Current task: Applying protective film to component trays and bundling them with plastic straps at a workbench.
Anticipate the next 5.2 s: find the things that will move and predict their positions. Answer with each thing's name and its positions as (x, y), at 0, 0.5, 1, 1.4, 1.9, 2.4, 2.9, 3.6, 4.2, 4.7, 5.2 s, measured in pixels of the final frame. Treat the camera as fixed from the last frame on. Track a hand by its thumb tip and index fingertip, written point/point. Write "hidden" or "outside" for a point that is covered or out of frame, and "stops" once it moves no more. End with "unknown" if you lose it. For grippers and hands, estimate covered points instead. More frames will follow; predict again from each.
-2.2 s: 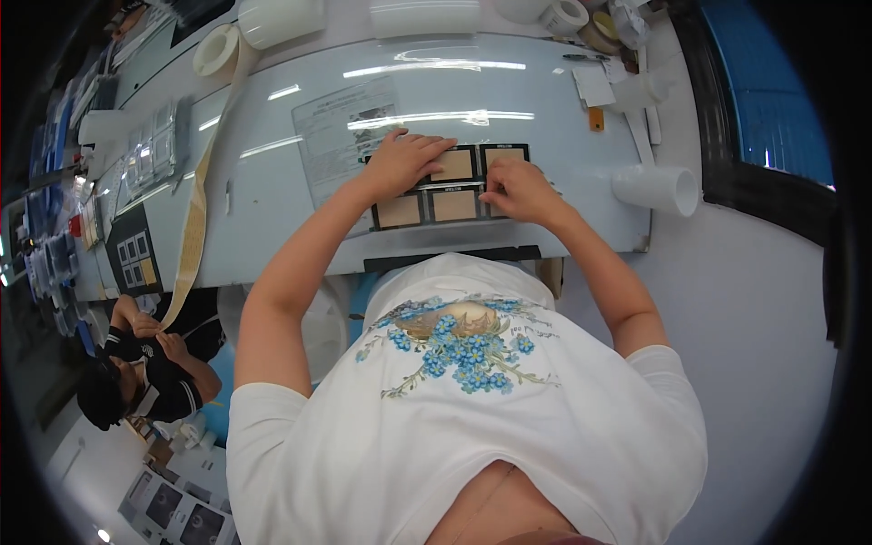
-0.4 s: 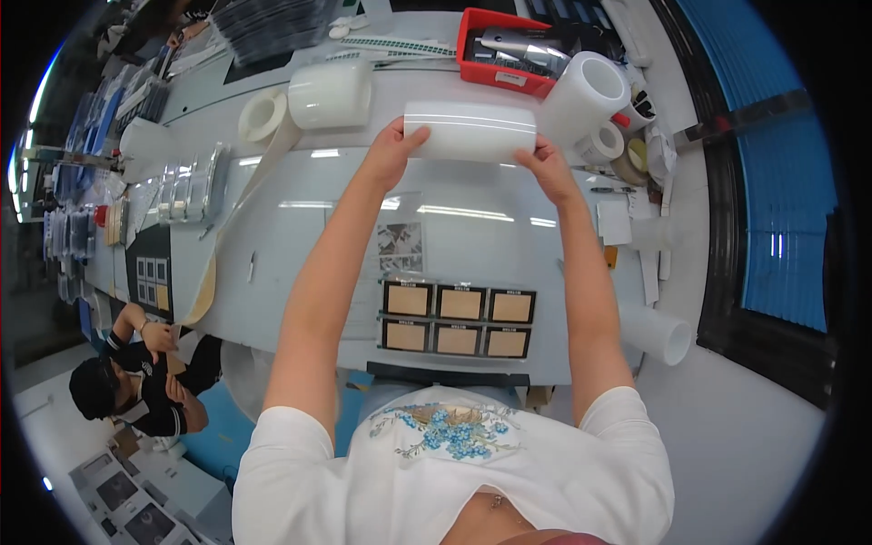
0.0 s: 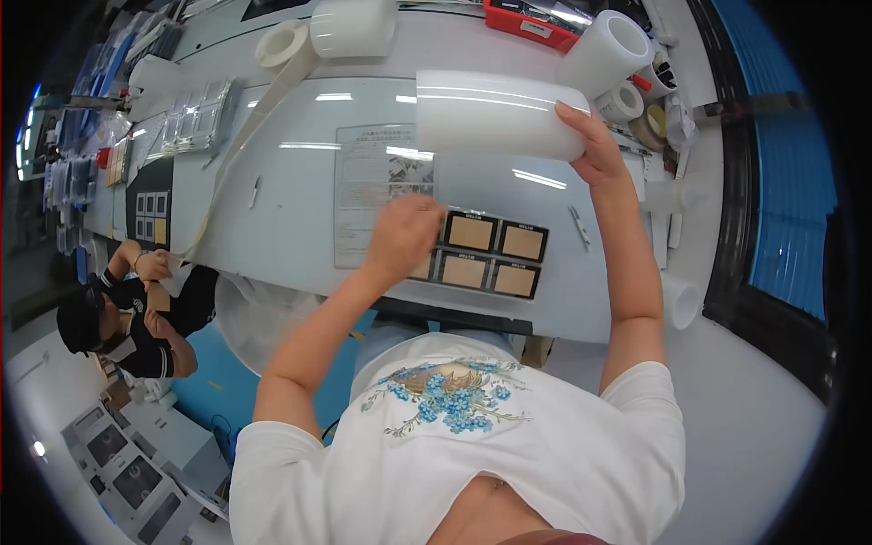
long roll of clear protective film: (501, 116) (490, 285) (455, 347) (447, 360) (445, 341) (445, 338) (445, 343) (447, 343) (446, 343) (431, 351) (476, 314)
slim silver utility knife: (579, 228) (579, 228) (579, 228) (579, 228) (579, 228) (579, 228) (579, 228) (422, 302) (523, 301) (583, 299) (583, 299)
left hand: (429, 220)/(436, 196) (442, 250)/(454, 229) (444, 235)/(452, 218) (406, 198)/(399, 190) (401, 195)/(394, 187) (418, 326)/(406, 298) (427, 326)/(422, 304) (427, 308)/(433, 307) (425, 309)/(432, 312) (404, 322)/(413, 324) (414, 295)/(431, 291)
right hand: (560, 102)/(541, 94) (561, 304)/(548, 271) (512, 363)/(498, 334) (490, 368)/(483, 344) (475, 353)/(470, 332) (475, 352)/(469, 329) (589, 218)/(597, 216) (434, 309)/(431, 304) (542, 295)/(553, 280) (448, 284)/(422, 265) (508, 354)/(515, 329)

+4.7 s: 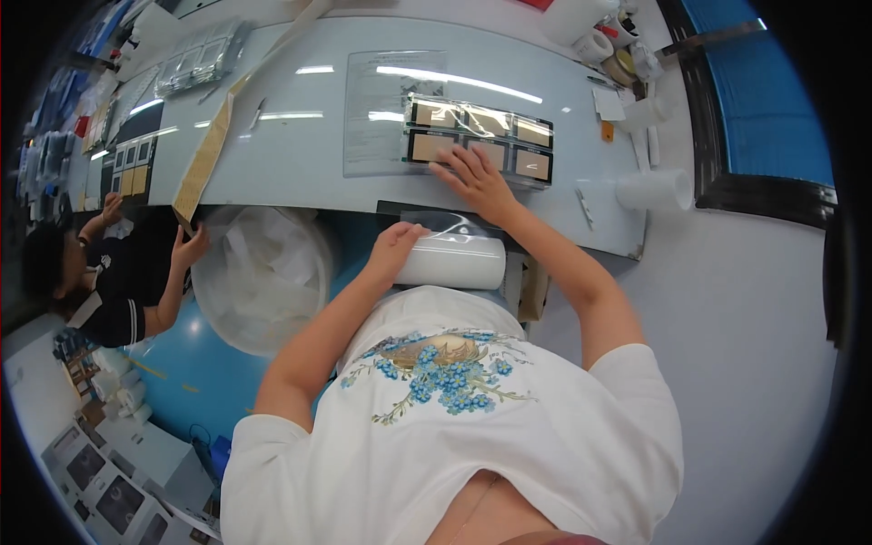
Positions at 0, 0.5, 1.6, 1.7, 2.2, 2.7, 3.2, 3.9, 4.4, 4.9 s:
stack of component trays with tan panels: (482, 139) (482, 139) (465, 154) (466, 155) (478, 150) (460, 157) (319, 137) (290, 132) (314, 137) (318, 129)
long roll of clear protective film: (450, 260) (503, 187) (585, 123) stops
left hand: (419, 229)/(427, 235) (455, 146)/(467, 152) (461, 176)/(464, 184) (463, 174)/(465, 183) (470, 164)/(474, 170) (449, 159)/(454, 172) (304, 125)/(287, 137) (287, 119)/(270, 126) (329, 117)/(319, 87) (342, 129)/(329, 91)
right hand: (461, 188)/(441, 159) (552, 205)/(548, 194) (517, 100)/(525, 94) (502, 103)/(509, 99) (467, 131)/(466, 126) (455, 136)/(457, 136) (341, 105)/(324, 132) (377, 147)/(379, 152) (429, 175)/(427, 173) (444, 174)/(441, 178)

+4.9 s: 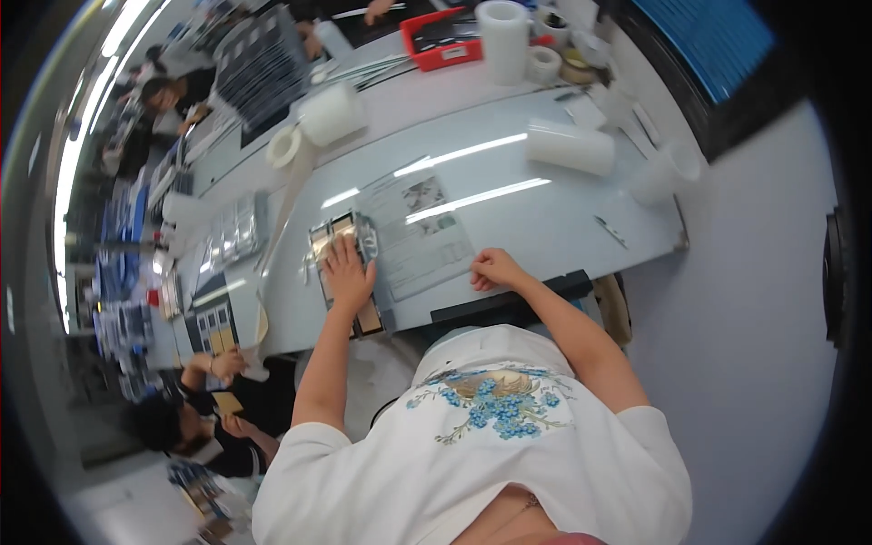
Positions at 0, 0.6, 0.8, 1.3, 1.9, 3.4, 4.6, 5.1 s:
short thick roll of plastic film: (331, 113) (331, 113) (332, 121) (345, 133) (404, 133) hidden hidden hidden
left hand: (370, 265)/(345, 238) (354, 185)/(338, 166) (323, 117)/(313, 101) (320, 109)/(310, 117) (385, 117)/(377, 109) (485, 349)/(485, 340) (332, 291)/(330, 278) (342, 270)/(339, 254)
right hand: (472, 266)/(472, 269) (464, 250)/(469, 252) (445, 211)/(449, 207) (366, 142)/(376, 118) (408, 136)/(407, 116) (480, 289)/(463, 275) (361, 280)/(375, 260) (380, 247)/(381, 238)

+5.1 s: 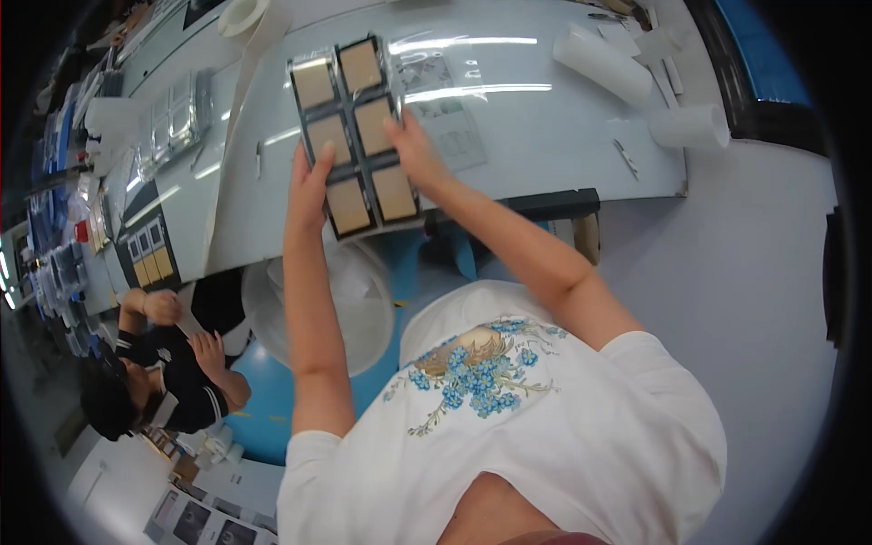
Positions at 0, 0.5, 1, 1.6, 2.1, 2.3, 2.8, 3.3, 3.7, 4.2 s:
stack of component trays with tan panels: (353, 138) (450, 89) (455, 97) (455, 101) (455, 102) (444, 103) (457, 94) stops
left hand: (330, 147)/(322, 127) (428, 88)/(416, 72) (435, 96)/(420, 80) (417, 89)/(406, 86) (401, 28)/(415, 33) (402, 38)/(392, 34) (453, 191)/(468, 145) (445, 185)/(464, 146) (456, 183)/(469, 135) (483, 117)/(470, 75)
right hand: (386, 120)/(383, 110) (487, 66)/(464, 71) unknown

